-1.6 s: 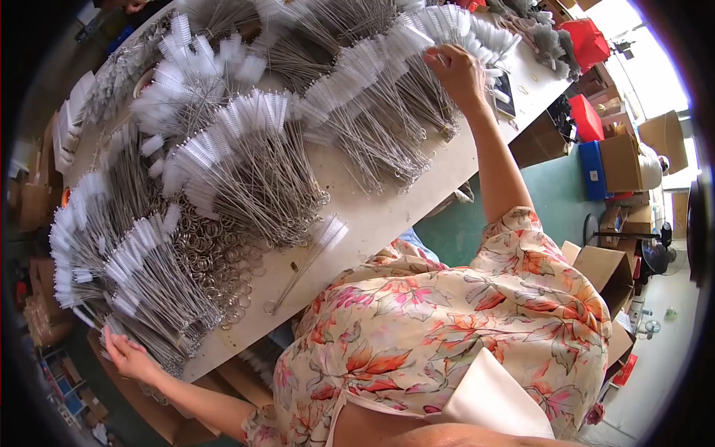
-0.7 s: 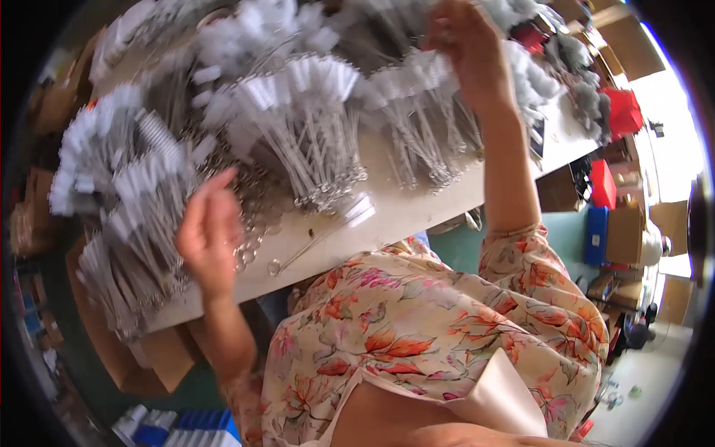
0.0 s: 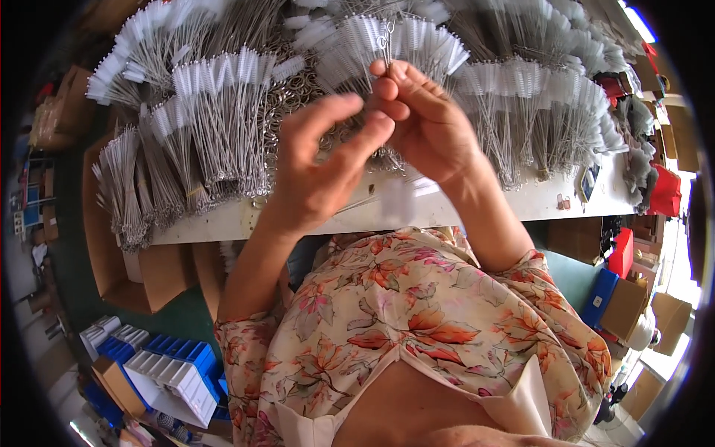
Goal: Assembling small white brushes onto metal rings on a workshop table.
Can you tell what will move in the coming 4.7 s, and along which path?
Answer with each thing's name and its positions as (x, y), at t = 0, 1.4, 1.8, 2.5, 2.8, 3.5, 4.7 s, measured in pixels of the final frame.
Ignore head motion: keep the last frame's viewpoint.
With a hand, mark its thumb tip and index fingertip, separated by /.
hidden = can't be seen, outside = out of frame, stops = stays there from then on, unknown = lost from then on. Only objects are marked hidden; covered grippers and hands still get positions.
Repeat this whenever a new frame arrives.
metal ring with white brushes: (374, 198) (375, 197) (332, 193) (346, 180) (353, 187) (349, 182) (342, 179)
bunch of thin white brushes: (393, 123) (396, 199) (361, 193) (360, 157) (362, 173) (358, 163) (347, 177)
left hand: (360, 138)/(381, 123) (320, 193)/(321, 188) (309, 187)/(321, 176) (332, 181)/(334, 148) (336, 190)/(344, 156) (335, 181)/(339, 145) (326, 178)/(319, 139)
right hand: (402, 69)/(383, 73) (355, 207)/(350, 198) (351, 196)/(346, 199) (364, 155)/(363, 148) (367, 177)/(358, 174) (360, 158)/(355, 156) (358, 171)/(347, 170)

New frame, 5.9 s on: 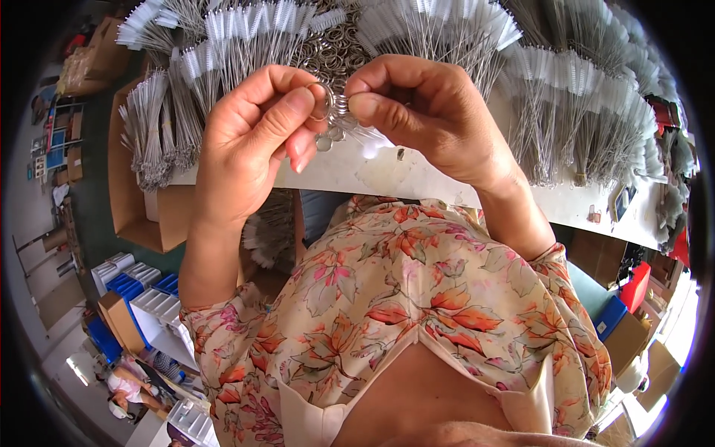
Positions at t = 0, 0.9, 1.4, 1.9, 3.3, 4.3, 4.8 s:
metal ring with white brushes: (335, 114) (202, 201) (260, 235) (255, 217) hidden hidden hidden
bunch of thin white brushes: (351, 118) (202, 201) (260, 235) (255, 217) hidden hidden hidden
bunch of white wire brushes: hidden hidden hidden hidden outside outside (199, 23)
left hand: (302, 92)/(322, 85) (168, 189)/(184, 178) (294, 206)/(294, 206) (294, 197)/(291, 199) outside outside (205, 55)/(231, 52)
right hand: (355, 108)/(353, 107) (324, 158)/(322, 149) (347, 200)/(347, 195) (349, 196)/(348, 193) outside/(524, 2) unknown

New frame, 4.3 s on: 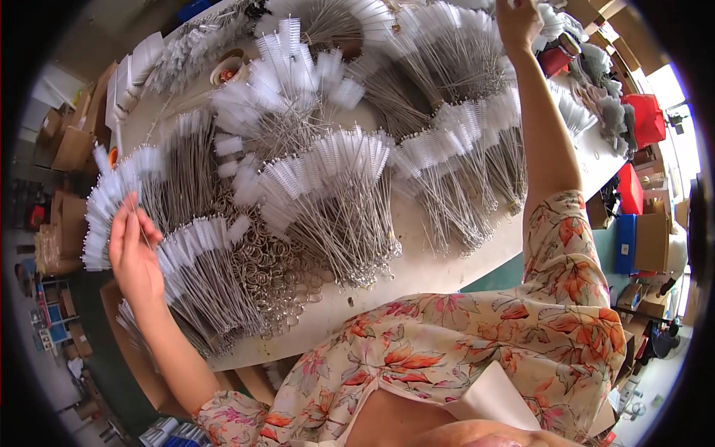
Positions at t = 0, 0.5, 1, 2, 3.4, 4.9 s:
bunch of white wire brushes: (121, 190) (155, 287) (180, 265) (334, 315) (340, 296) (277, 313)
metal split ring: hidden hidden hidden hidden (282, 293) (271, 317)
left hand: (127, 211)/(131, 191) (175, 311)/(190, 301) (215, 287)/(206, 258) (327, 378)/(292, 309) (272, 317)/(270, 299) (268, 347)/(250, 329)
right hand: outside (315, 87)/(321, 79) (257, 82)/(239, 104) (311, 344)/(309, 342) (299, 332)/(296, 327) (285, 350)/(281, 344)

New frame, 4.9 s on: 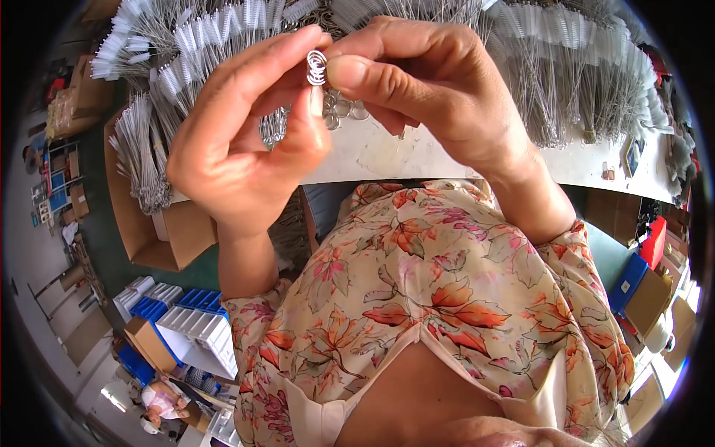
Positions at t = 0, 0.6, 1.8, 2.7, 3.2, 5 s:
bunch of white wire brushes: (324, 74) (338, 99) (417, 143) stops
metal split ring: (316, 67) (316, 78) (352, 150) stops
bunch of thin white brushes: hidden hidden hidden outside (546, 51) (434, 79)
left hand: (300, 83)/(292, 27) (296, 96)/(295, 47) (282, 49)/(273, 57) (163, 130)/(156, 139) (153, 134)/(153, 141) (398, 97)/(381, 52)
right hand: (340, 67)/(326, 79) (349, 98)/(347, 104) (384, 51)/(373, 40) outside (547, 55)/(548, 54) (430, 5)/(405, 15)

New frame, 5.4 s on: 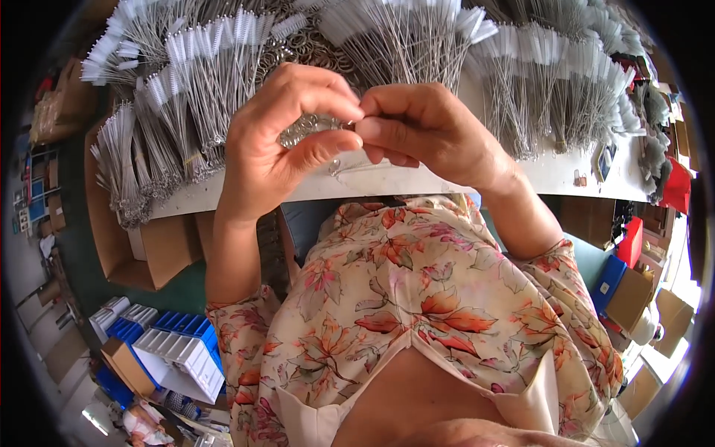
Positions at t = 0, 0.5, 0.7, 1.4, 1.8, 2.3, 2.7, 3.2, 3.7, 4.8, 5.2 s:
bunch of white wire brushes: (385, 165) (401, 155) (395, 152) (359, 146) (344, 120) (336, 125) (322, 121) (272, 154) (240, 253) hidden hidden
metal split ring: (333, 168) (333, 165) (331, 163) (323, 126) (329, 91) (326, 85) (303, 109) (240, 147) (259, 218) hidden hidden
bunch of thin white brushes: (380, 127) (540, 181) (459, 177) (365, 160) (341, 92) (339, 99) (319, 118) (257, 182) (233, 266) hidden hidden
left hand: (364, 151)/(359, 103) (325, 170)/(318, 164) (327, 164)/(324, 165) (310, 138)/(319, 105) (314, 105)/(304, 61) (307, 72)/(301, 62) (283, 96)/(294, 90) (205, 148)/(247, 129) (261, 218)/(263, 221) (152, 24)/(154, 22) (168, 24)/(164, 25)
right hand: (362, 132)/(360, 147) (498, 175)/(497, 169) (416, 183)/(414, 176) (357, 163)/(353, 167) (342, 81)/(336, 89) (352, 89)/(342, 88) (334, 109)/(322, 107) (276, 161)/(269, 151) (338, 172)/(330, 167) (432, 71)/(423, 59) outside

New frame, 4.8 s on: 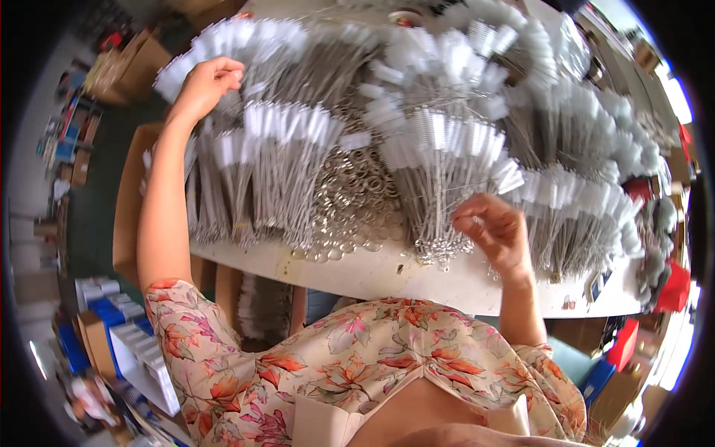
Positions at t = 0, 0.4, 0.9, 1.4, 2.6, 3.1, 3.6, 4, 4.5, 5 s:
bunch of white wire brushes: hidden hidden (291, 22) (304, 44) (236, 206) (327, 181) (447, 277) (507, 295) (464, 316) (524, 297)
left hand: (239, 75)/(240, 71) (250, 73)/(246, 72) (297, 31)/(292, 39) (301, 58)/(296, 59) (237, 215)/(254, 215) (328, 202)/(345, 204) (486, 249)/(489, 236) (465, 300)/(476, 296) (443, 320)/(448, 305) (380, 253)/(375, 245)
right hand: (459, 226)/(455, 216) (509, 105)/(505, 101) (478, 91)/(481, 99) (547, 81)/(544, 81) (598, 109)/(600, 113) (643, 112)/(636, 113) (525, 267)/(521, 234) (521, 278)/(508, 276) (459, 310)/(456, 306) (486, 293)/(485, 290)

